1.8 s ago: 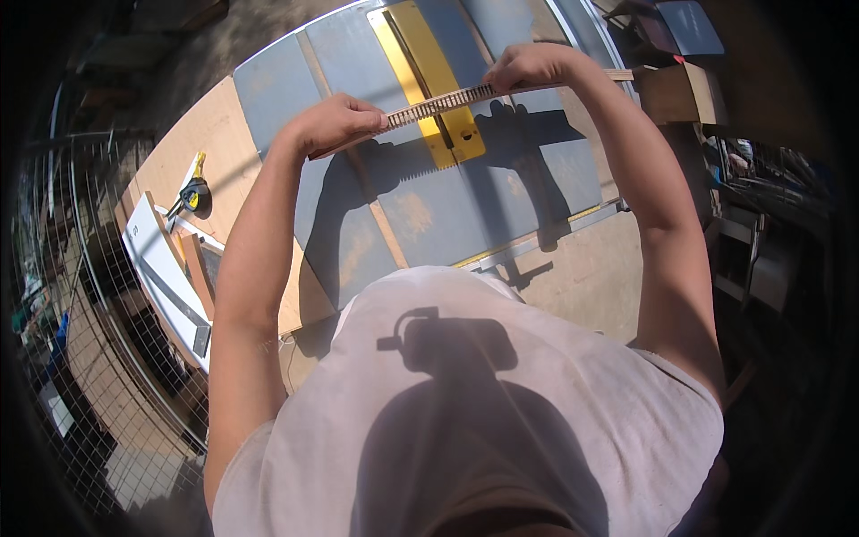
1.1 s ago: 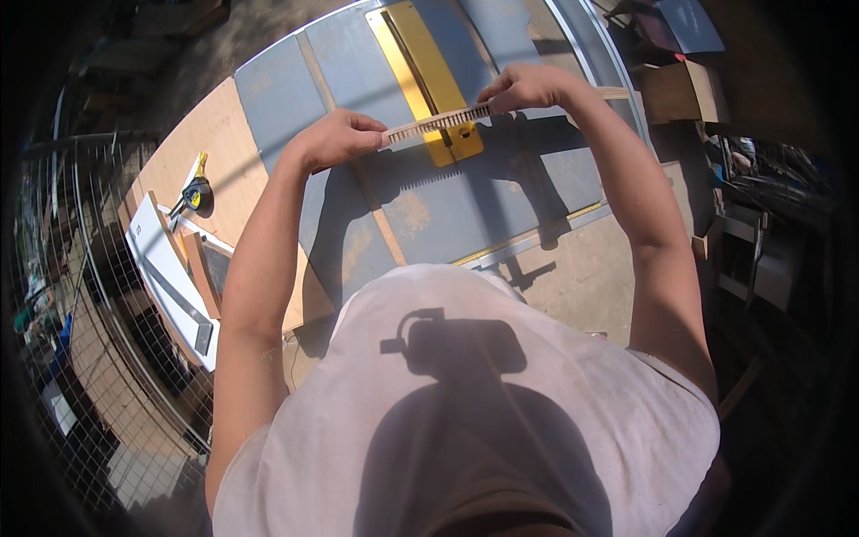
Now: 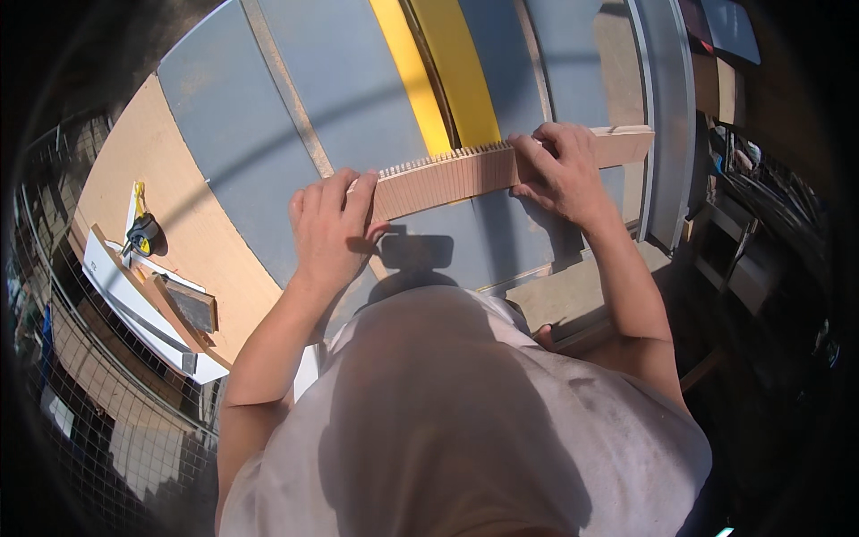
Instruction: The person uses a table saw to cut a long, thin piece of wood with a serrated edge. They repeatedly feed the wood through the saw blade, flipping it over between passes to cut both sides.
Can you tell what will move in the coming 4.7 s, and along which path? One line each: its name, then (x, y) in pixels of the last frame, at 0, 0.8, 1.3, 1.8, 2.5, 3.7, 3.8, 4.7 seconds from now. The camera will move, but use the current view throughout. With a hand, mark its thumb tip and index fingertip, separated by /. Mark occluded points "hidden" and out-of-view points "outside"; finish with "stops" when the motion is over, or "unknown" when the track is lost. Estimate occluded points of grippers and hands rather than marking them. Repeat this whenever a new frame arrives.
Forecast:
long wooden strip with kerf cuts: (478, 173) (472, 165) (468, 154) (463, 129) (458, 97) (439, 25) (438, 20) (493, 109)
left hand: (379, 228)/(371, 175) (381, 222)/(374, 166) (378, 215)/(371, 155) (375, 195)/(357, 131) (364, 163)/(347, 101) (342, 89)/(324, 33) (341, 85)/(323, 30) (378, 159)/(364, 122)
right hand: (518, 192)/(514, 141) (521, 180)/(509, 124) (518, 172)/(511, 114) (505, 158)/(502, 87) (510, 122)/(495, 54) (493, 40)/outside (492, 36)/outside (551, 124)/(528, 79)

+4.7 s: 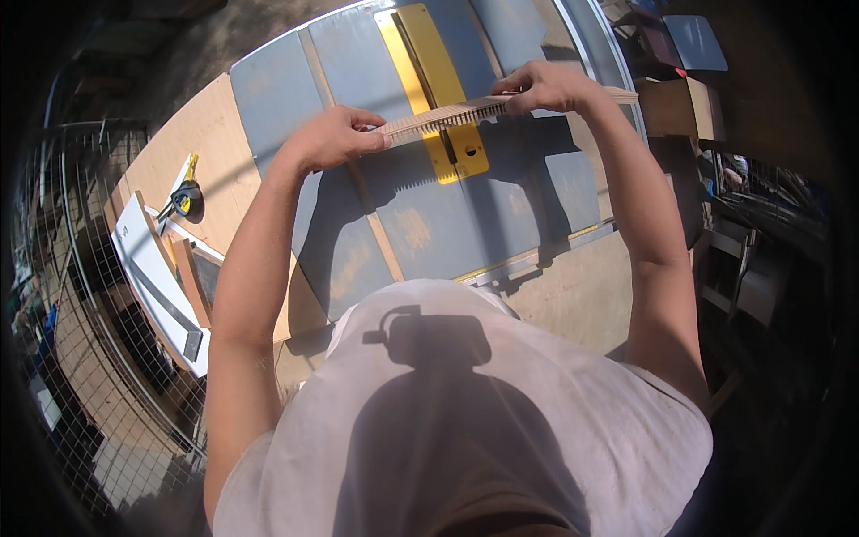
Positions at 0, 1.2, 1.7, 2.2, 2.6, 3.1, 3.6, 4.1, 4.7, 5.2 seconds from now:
long wooden strip with kerf cuts: (470, 110) (469, 162) (465, 158) (485, 154) (469, 157) stops
left hand: (386, 143)/(377, 126) (400, 214)/(391, 165) (397, 213)/(389, 159) (396, 201)/(385, 158) (397, 207)/(387, 159) (396, 209)/(387, 155) (403, 202)/(394, 149) (400, 208)/(392, 154) stops
right hand: (511, 113)/(497, 92) (502, 180)/(489, 136) (504, 174)/(485, 128) (499, 174)/(490, 124) (513, 174)/(495, 127) (516, 172)/(493, 124) (511, 164)/(497, 120) (497, 163)/(494, 122) stops

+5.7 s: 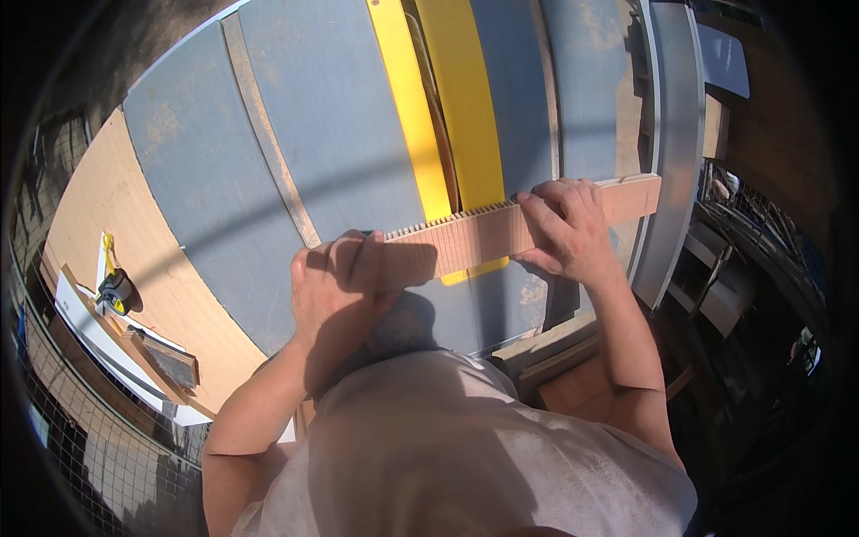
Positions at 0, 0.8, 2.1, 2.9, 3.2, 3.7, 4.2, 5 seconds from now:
long wooden strip with kerf cuts: (483, 234) (490, 243) (478, 239) (473, 189) (471, 163) (471, 153) (470, 161) (459, 75)
left hand: (385, 289)/(375, 236) (385, 300)/(381, 258) (382, 292)/(376, 240) (372, 256)/(362, 188) (365, 232)/(354, 163) (359, 216)/(349, 148) (359, 224)/(349, 157) (343, 149)/(327, 80)
right hand: (516, 255)/(524, 194) (532, 239)/(529, 217) (512, 256)/(519, 199) (512, 209)/(516, 147) (513, 187)/(511, 120) (509, 176)/(508, 111) (506, 174)/(501, 119) (494, 96)/(487, 36)

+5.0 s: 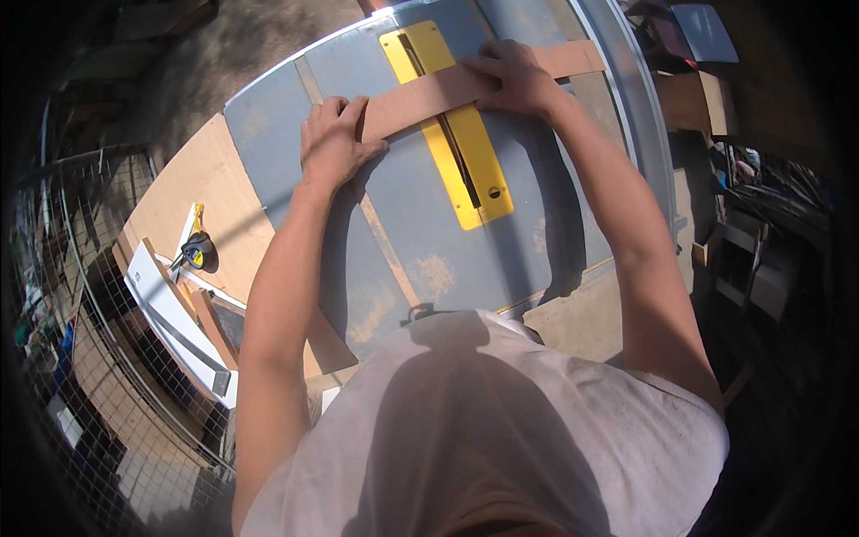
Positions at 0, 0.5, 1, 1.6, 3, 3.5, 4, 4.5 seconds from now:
long wooden strip with kerf cuts: (452, 86) (459, 69) (500, 169) (495, 197) (485, 180) (479, 160) (473, 137) (464, 116)
left hand: (382, 146)/(366, 100) (367, 127)/(357, 97) (418, 225)/(403, 179) (428, 254)/(410, 205) (413, 240)/(398, 188) (410, 224)/(389, 171) (396, 197)/(376, 147) (387, 177)/(366, 127)
right hand: (483, 98)/(467, 57) (490, 78)/(470, 47) (539, 187)/(516, 139) (532, 208)/(519, 162) (519, 194)/(510, 147) (516, 173)/(501, 126) (503, 149)/(494, 103) (497, 134)/(486, 85)

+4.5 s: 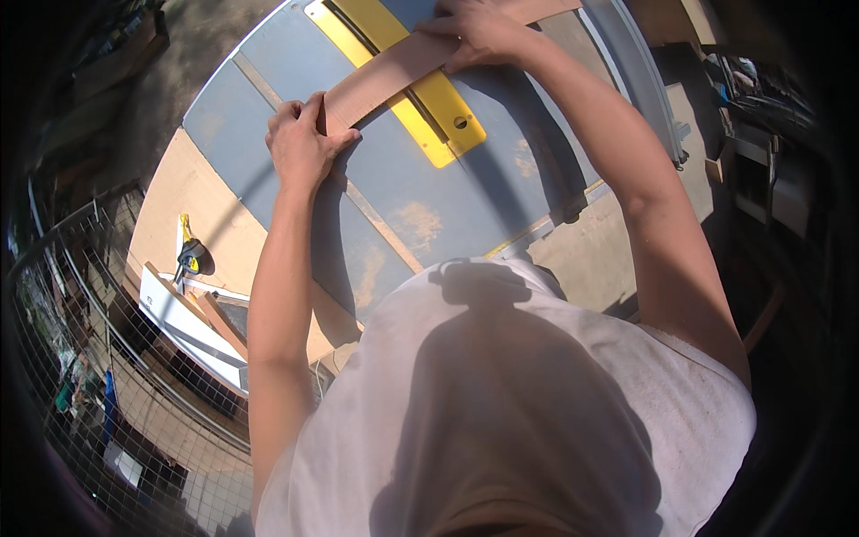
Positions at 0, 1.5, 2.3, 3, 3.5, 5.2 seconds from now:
long wooden strip with kerf cuts: (416, 56) (417, 36) (465, 113) (465, 120) (464, 121) (424, 53)
left hand: (355, 136)/(322, 94) (335, 120)/(314, 91) (399, 186)/(370, 142) (405, 205)/(377, 148) (402, 200)/(374, 151) (361, 135)/(329, 92)
right hand: (454, 65)/(431, 20) (468, 43)/(430, 12) (514, 119)/(480, 77) (518, 124)/(482, 79) (517, 123)/(481, 79) (479, 55)/(440, 18)

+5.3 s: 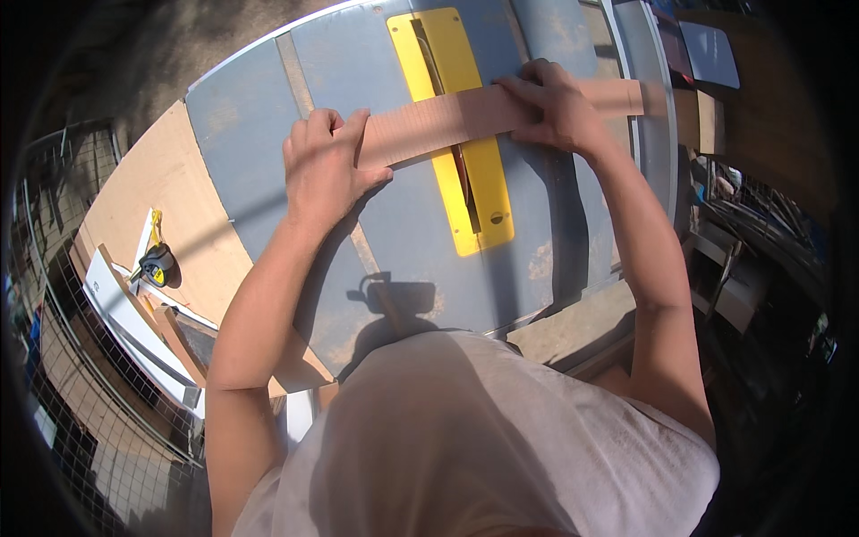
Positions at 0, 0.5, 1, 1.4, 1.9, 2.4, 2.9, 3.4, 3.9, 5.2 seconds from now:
long wooden strip with kerf cuts: (476, 113) (464, 71) (477, 15) (517, 166) (508, 222) (503, 216) (505, 218) (506, 218) (508, 221) (499, 202)
left hand: (379, 177)/(364, 116) (369, 130)/(351, 73) (346, 83)/(336, 31) (398, 217)/(401, 181) (420, 270)/(411, 231) (417, 269)/(405, 221) (418, 279)/(405, 228) (418, 278)/(404, 228) (418, 282)/(405, 234) (408, 255)/(398, 205)
right hand: (524, 131)/(504, 78) (509, 88)/(490, 36) (525, 40)/outside (567, 177)/(566, 152) (553, 223)/(543, 196) (545, 226)/(532, 182) (545, 228)/(534, 186) (545, 227)/(534, 187) (544, 229)/(535, 191) (540, 218)/(525, 168)

